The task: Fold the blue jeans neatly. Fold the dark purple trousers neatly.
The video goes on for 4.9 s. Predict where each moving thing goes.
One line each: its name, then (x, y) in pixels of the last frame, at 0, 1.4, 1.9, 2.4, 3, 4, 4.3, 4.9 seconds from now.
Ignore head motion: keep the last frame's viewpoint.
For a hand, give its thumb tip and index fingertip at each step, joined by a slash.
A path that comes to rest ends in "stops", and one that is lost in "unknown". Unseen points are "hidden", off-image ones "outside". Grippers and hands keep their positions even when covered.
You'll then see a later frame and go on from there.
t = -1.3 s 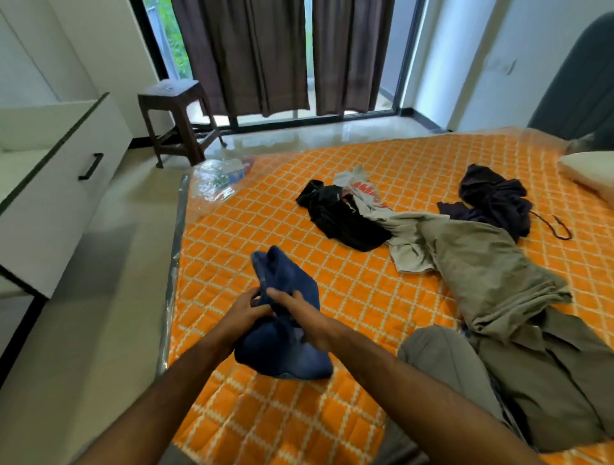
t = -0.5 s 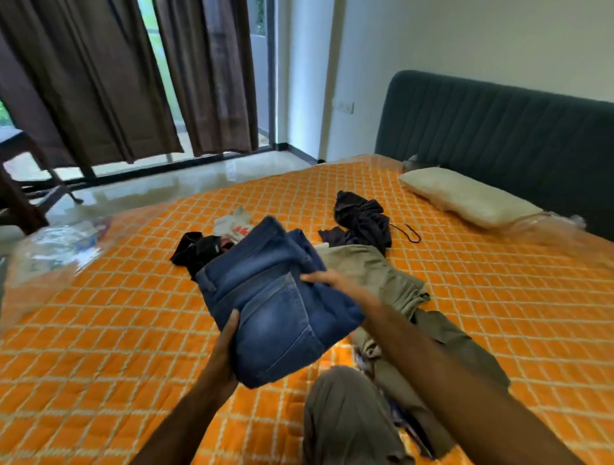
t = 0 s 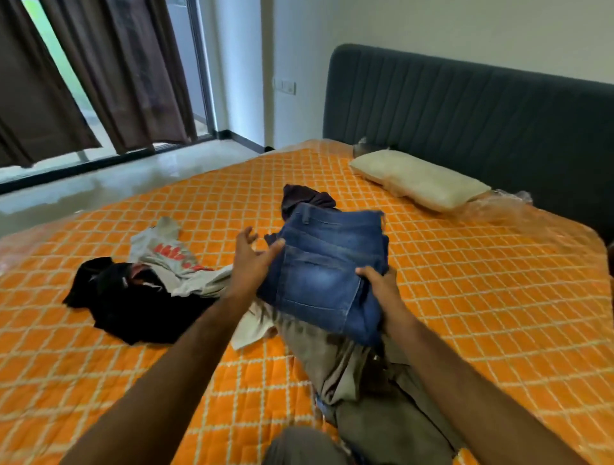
blue denim jeans: (326, 271) (338, 289) stops
dark purple trousers: (305, 201) (307, 225) (298, 148) outside outside outside outside outside
left hand: (281, 241)/(253, 227) (316, 304)/(311, 287) (294, 283)/(289, 256) unknown
right hand: (350, 271)/(363, 268) (315, 243)/(330, 242) (313, 83)/(312, 88) unknown

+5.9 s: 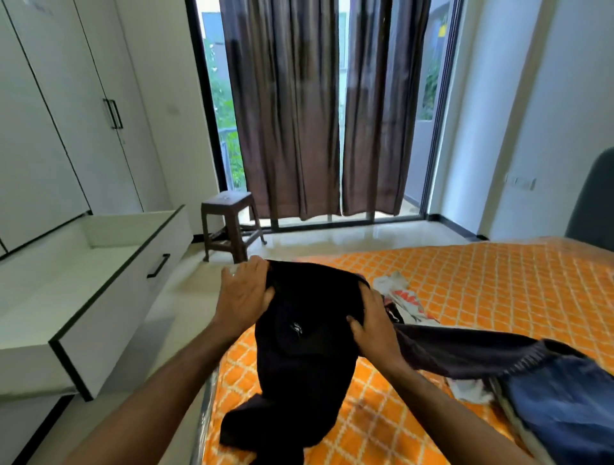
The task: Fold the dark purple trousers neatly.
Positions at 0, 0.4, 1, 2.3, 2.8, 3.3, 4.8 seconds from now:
dark purple trousers: (309, 350) (308, 326) (344, 248) (339, 170) (282, 182) (284, 188) (326, 345)
left hand: (265, 286)/(260, 275) (223, 265)/(235, 257) (236, 175)/(233, 161) unknown
right hand: (349, 316)/(356, 279) (410, 293)/(399, 297) (423, 157)/(427, 151) (365, 42)/outside (291, 65)/(284, 33) (300, 37)/(312, 32) (354, 239)/(343, 218)

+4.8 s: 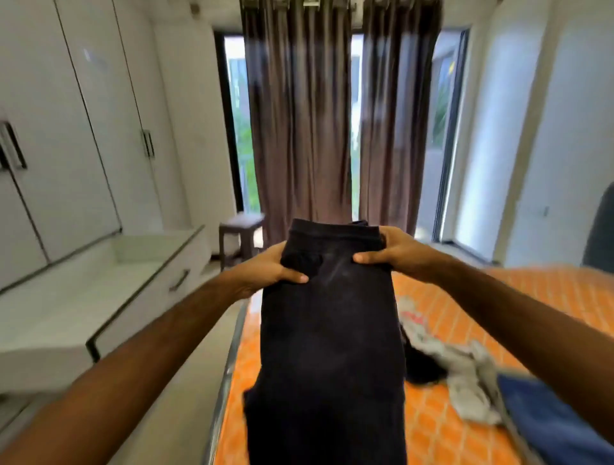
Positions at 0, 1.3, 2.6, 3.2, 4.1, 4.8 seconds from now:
dark purple trousers: (329, 350) (325, 425) (322, 414) (320, 418) (319, 403) (330, 432)
left hand: (305, 282)/(315, 252) (292, 432)/(268, 426) outside outside (300, 440)/(312, 426) outside
right hand: (355, 258)/(346, 240) (350, 437)/(371, 421) outside (353, 439)/(349, 445) (341, 438)/(328, 432) outside

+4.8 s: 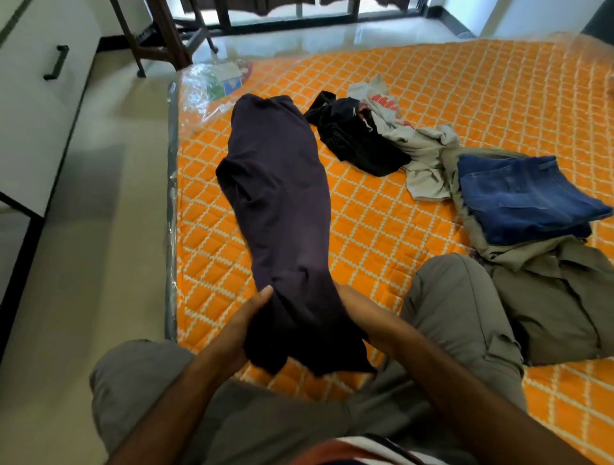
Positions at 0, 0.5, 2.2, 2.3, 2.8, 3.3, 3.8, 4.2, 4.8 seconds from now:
left hand: (283, 289)/(297, 291) (293, 322)/(296, 306) (292, 333)/(294, 324) (287, 340)/(293, 329) (287, 314)/(303, 296) (310, 360)/(318, 344) (322, 295)/(330, 287) (308, 275)/(315, 255) (313, 277)/(303, 252)
right hand: (319, 287)/(303, 282) (323, 303)/(310, 309) (346, 277)/(340, 260) (389, 224)/(377, 222) (328, 98)/(323, 100) (308, 138)/(299, 140) (343, 292)/(338, 287) (347, 302)/(335, 294) (356, 299)/(343, 281)

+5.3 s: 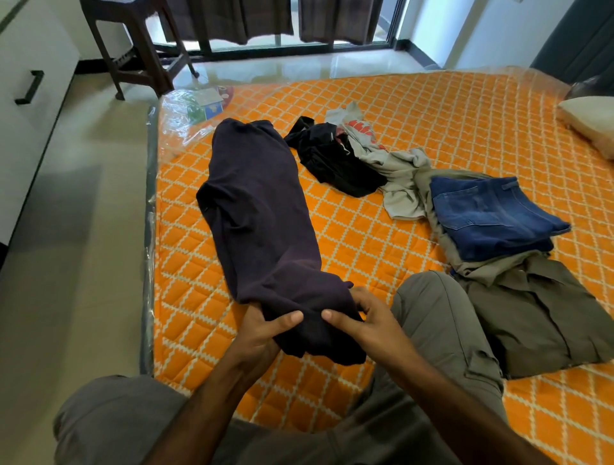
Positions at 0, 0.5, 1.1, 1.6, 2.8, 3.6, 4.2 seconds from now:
dark purple trousers: (269, 235) (271, 246) (270, 251) (271, 253) (275, 242) (273, 248) (263, 228)
left hand: (312, 314)/(291, 280) (283, 336)/(270, 311) (265, 321)/(286, 309) (274, 356)/(283, 350) (303, 363)/(295, 328) (292, 395)/(299, 348) (276, 303)/(261, 272)
right hand: (322, 309)/(321, 297) (336, 305)/(326, 296) (334, 310)/(323, 301) (330, 308)/(320, 303) (330, 351)/(321, 310) (317, 353)/(302, 349) (293, 285)/(295, 256)

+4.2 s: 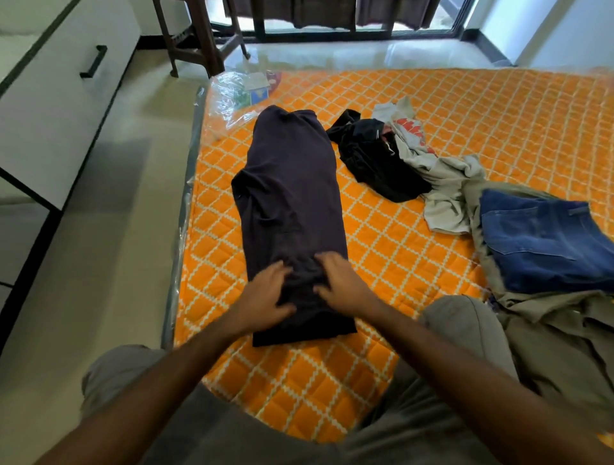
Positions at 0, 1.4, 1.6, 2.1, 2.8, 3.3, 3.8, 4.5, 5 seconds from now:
dark purple trousers: (294, 225) (292, 214) (290, 215) (289, 208) (289, 229) (288, 227) (287, 225) (285, 237) (286, 234)
left hand: (297, 305)/(285, 269) (282, 288)/(286, 277) (270, 304)/(272, 292) (277, 276)/(279, 263) (255, 310)/(250, 295) (276, 303)/(273, 290) (281, 318)/(285, 309) (264, 327)/(255, 312) (273, 368)/(281, 321)
right hand: (316, 288)/(322, 258) (332, 318)/(331, 306) (354, 320)/(344, 314) (337, 302)/(335, 290) (312, 316)/(332, 306) (310, 310)/(323, 303) (322, 309)/(325, 293) (309, 324)/(330, 306) (309, 366)/(305, 311)

